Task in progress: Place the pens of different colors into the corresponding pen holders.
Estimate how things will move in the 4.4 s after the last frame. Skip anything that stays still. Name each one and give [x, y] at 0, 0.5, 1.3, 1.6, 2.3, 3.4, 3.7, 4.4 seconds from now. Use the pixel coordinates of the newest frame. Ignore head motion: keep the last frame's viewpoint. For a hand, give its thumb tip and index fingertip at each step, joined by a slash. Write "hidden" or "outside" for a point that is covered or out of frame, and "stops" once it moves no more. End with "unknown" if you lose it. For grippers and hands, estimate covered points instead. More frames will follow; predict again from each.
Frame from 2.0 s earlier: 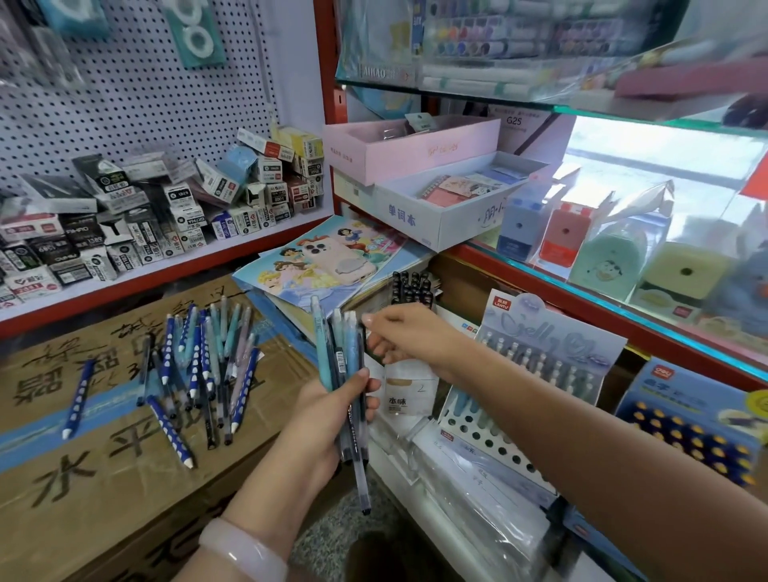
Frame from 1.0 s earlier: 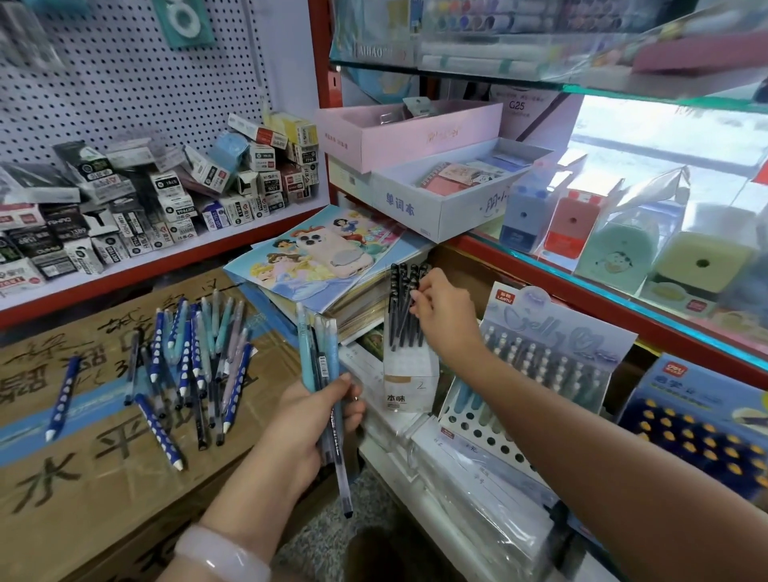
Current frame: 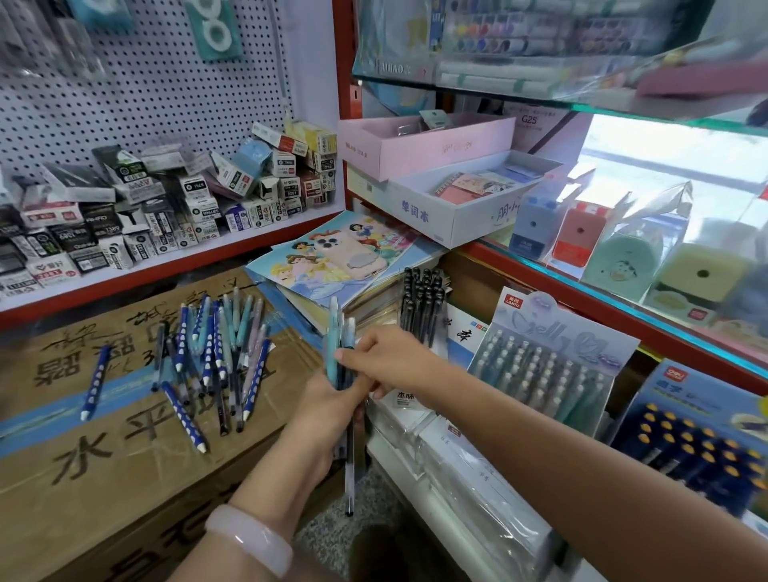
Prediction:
black gel pen: [349, 438] [360, 394] [421, 316] [416, 315] [419, 319] hidden hidden hidden
black gel pen: hidden hidden hidden hidden hidden [336, 398] [350, 370] [432, 315]
left hand: [373, 363]/[373, 362] [356, 361]/[362, 368] [347, 362]/[349, 363] [345, 362]/[345, 364] [339, 355]/[347, 362] [359, 374]/[357, 370] [369, 373]/[364, 368] [353, 366]/[351, 361]
right hand: [333, 352]/[356, 367] [376, 322]/[380, 332] [424, 285]/[431, 286] [416, 282]/[425, 280] [418, 302]/[426, 292] [339, 356]/[367, 356] [355, 313]/[365, 327] [434, 289]/[438, 289]

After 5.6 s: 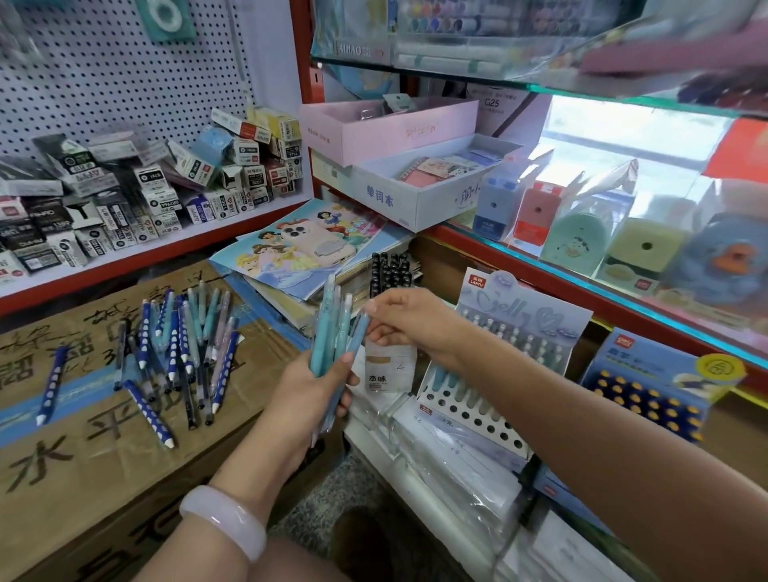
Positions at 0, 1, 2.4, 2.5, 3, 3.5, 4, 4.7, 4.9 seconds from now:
bunch of teal, blue and black pens: [329, 350] [342, 349] [359, 358] [364, 358] [347, 355] [370, 353] [389, 349] [395, 351] [398, 358]
light blue pen: [346, 366] [458, 360] hidden hidden hidden hidden hidden hidden hidden
teal pen: hidden hidden [370, 369] [378, 372] [432, 327] [542, 371] [552, 384] [545, 388] [541, 392]
left hand: [349, 348]/[353, 353] [355, 355]/[362, 353] [372, 364]/[380, 359] [378, 368]/[386, 361] [361, 367]/[371, 367] [376, 368]/[388, 370] [393, 365]/[406, 365] [400, 370]/[412, 368] [407, 374]/[412, 371]
right hand: [364, 307]/[362, 317] [460, 327]/[460, 325] [412, 320]/[405, 322] [398, 318]/[390, 329] [460, 286]/[457, 292] [546, 332]/[552, 327] [560, 356]/[572, 358] [553, 368]/[565, 376] [536, 346]/[551, 343]

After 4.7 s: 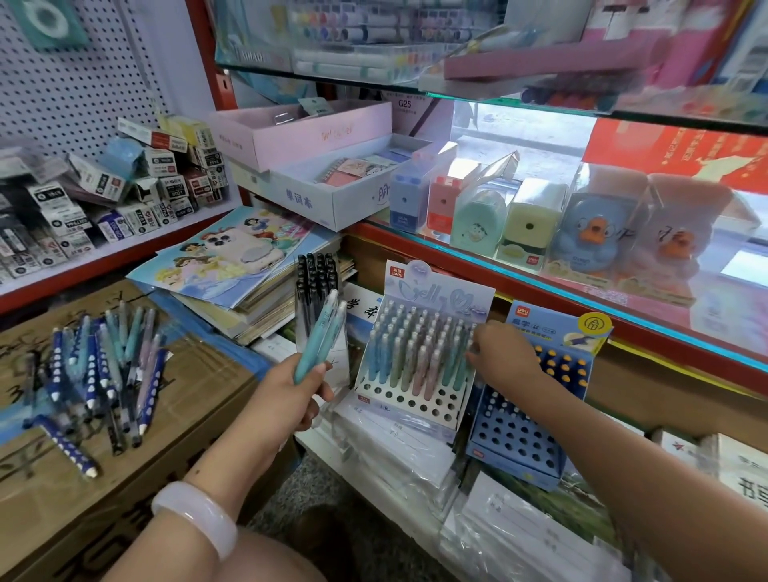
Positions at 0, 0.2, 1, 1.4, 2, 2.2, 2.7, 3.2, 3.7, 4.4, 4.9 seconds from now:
teal pen: hidden [335, 345] [464, 345] [453, 360] [448, 369] [447, 372] [447, 372] [447, 372] [447, 372] hidden hidden
teal pen: hidden hidden hidden hidden hidden [323, 349] [373, 339] [466, 363] [460, 373] hidden hidden
light blue pen: hidden hidden hidden hidden hidden [334, 351] [358, 370] [323, 366] [322, 369] [349, 373] [381, 345]
left hand: [323, 362]/[335, 359] [329, 365]/[335, 362] [325, 368]/[335, 368] [328, 364]/[339, 364] [327, 365]/[338, 365] [331, 367]/[345, 367] [353, 388]/[357, 390] [323, 377]/[336, 366] [321, 379]/[335, 364] [348, 389]/[355, 385] [307, 380]/[296, 351]
right hand: [470, 344]/[480, 349] [451, 325]/[465, 321] [486, 305]/[488, 306] [462, 335]/[467, 332] [457, 350]/[463, 360] [445, 336]/[458, 339] [408, 300]/[397, 310] [480, 332]/[483, 335] [465, 346]/[468, 351] [368, 344]/[361, 348] [392, 311]/[391, 314]

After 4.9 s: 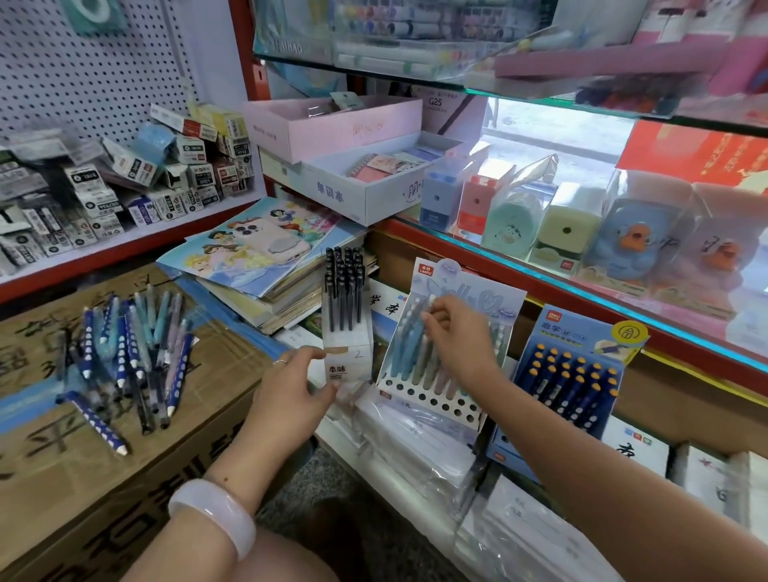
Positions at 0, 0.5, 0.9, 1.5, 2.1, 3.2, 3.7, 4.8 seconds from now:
light blue pen: [412, 342] [394, 357] [390, 364] hidden hidden hidden hidden hidden
bunch of mixed pens: hidden hidden hidden hidden hidden [73, 346] [51, 348] [130, 343]
left hand: [338, 372]/[326, 343] [313, 381]/[301, 350] [304, 389]/[293, 359] [275, 390]/[265, 367] [29, 395]/[9, 385] [103, 353]/[78, 358] [62, 353]/[43, 357] [165, 330]/[159, 352]
right hand: [424, 309]/[423, 311] [394, 328]/[397, 331] [391, 344]/[395, 350] [287, 342]/[294, 340] [88, 338]/[100, 318] [158, 311]/[160, 301] [169, 311]/[168, 302] [275, 246]/[272, 250]

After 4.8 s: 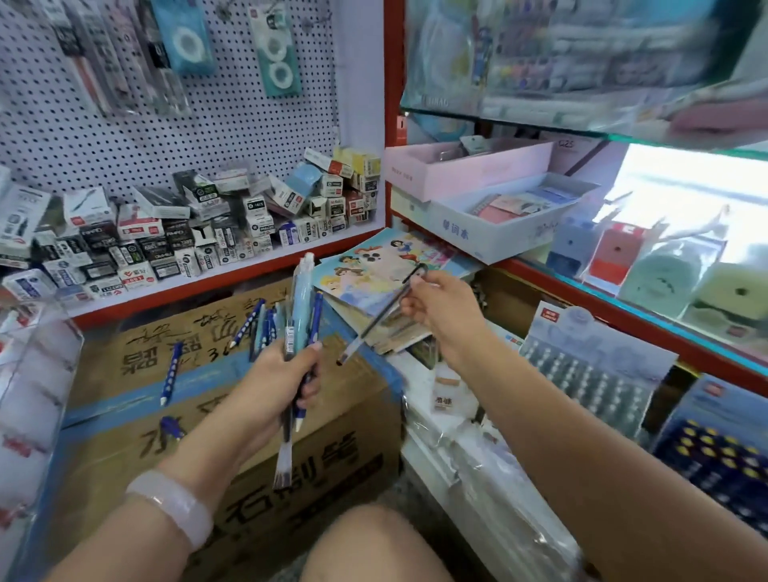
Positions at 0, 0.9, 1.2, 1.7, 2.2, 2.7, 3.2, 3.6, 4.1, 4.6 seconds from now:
bunch of mixed pens: [296, 348] [388, 372] [393, 370] [411, 381] [538, 414] [553, 427] [546, 424] [541, 426] [452, 395] [445, 400]
black gel pen: [380, 317] [477, 325] [472, 330] hidden hidden hidden hidden hidden hidden hidden
dark blue dotted pencil: [308, 360] [398, 378] [404, 376] [421, 387] [632, 385] [710, 483] [692, 487] hidden hidden hidden
light blue pen: hidden hidden hidden hidden [570, 379] [588, 394] [585, 398] [593, 414] [569, 398] [527, 409]
teal pen: hidden [380, 335] [389, 331] [410, 338] [543, 370] [562, 378] [541, 373] [547, 377] [451, 349] [447, 354]
left hand: [320, 341]/[316, 360] [401, 368]/[403, 371] [408, 364]/[410, 372] [428, 372]/[434, 375] [560, 409]/[571, 417] [577, 419]/[591, 427] [569, 416]/[576, 420] [567, 418]/[580, 424] [463, 380]/[472, 385] [456, 385]/[469, 386]
right hand: [412, 279]/[409, 282] [483, 317]/[486, 311] [477, 326]/[480, 327] [416, 337]/[426, 355] [652, 329]/[665, 350] [719, 456]/[746, 484] [688, 462]/[712, 481] [621, 376]/[611, 390] [588, 359]/[589, 360] [531, 387]/[536, 393]

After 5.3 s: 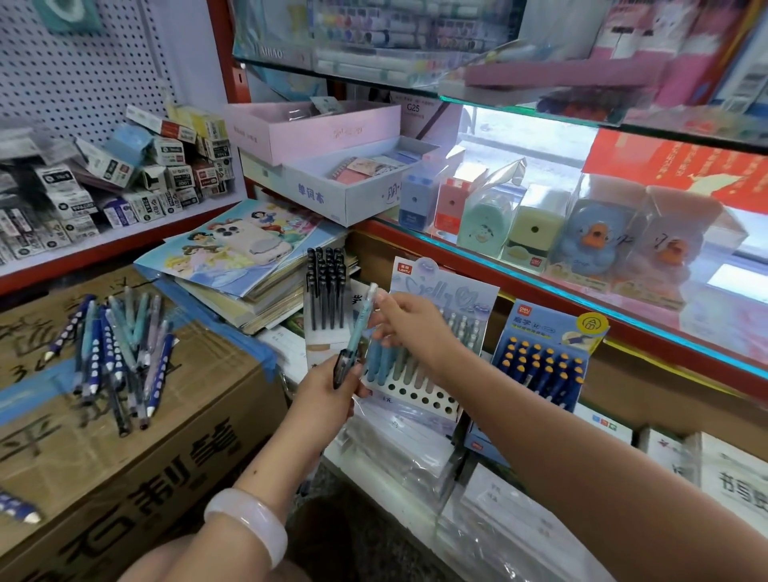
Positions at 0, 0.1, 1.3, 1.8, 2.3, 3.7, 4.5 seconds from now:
bunch of mixed pens: [344, 370] [347, 371] [346, 393] [350, 397] [340, 400] hidden hidden
teal pen: [360, 326] [365, 329] [460, 368] [457, 376] hidden hidden hidden
black gel pen: hidden hidden hidden [353, 416] [346, 419] [317, 300] hidden
black gel pen: hidden hidden hidden [342, 415] [331, 419] [259, 363] [303, 307]
left hand: [357, 361]/[368, 369] [360, 364]/[371, 374] [360, 371]/[374, 374] [370, 369]/[375, 371] [362, 363]/[381, 372] [262, 348]/[264, 331] [276, 350]/[267, 335]
right hand: [380, 291]/[365, 312] [377, 292]/[364, 308] [459, 345]/[462, 349] [453, 361]/[473, 381] [370, 349]/[365, 356] [314, 286]/[323, 291] [321, 256]/[320, 257]

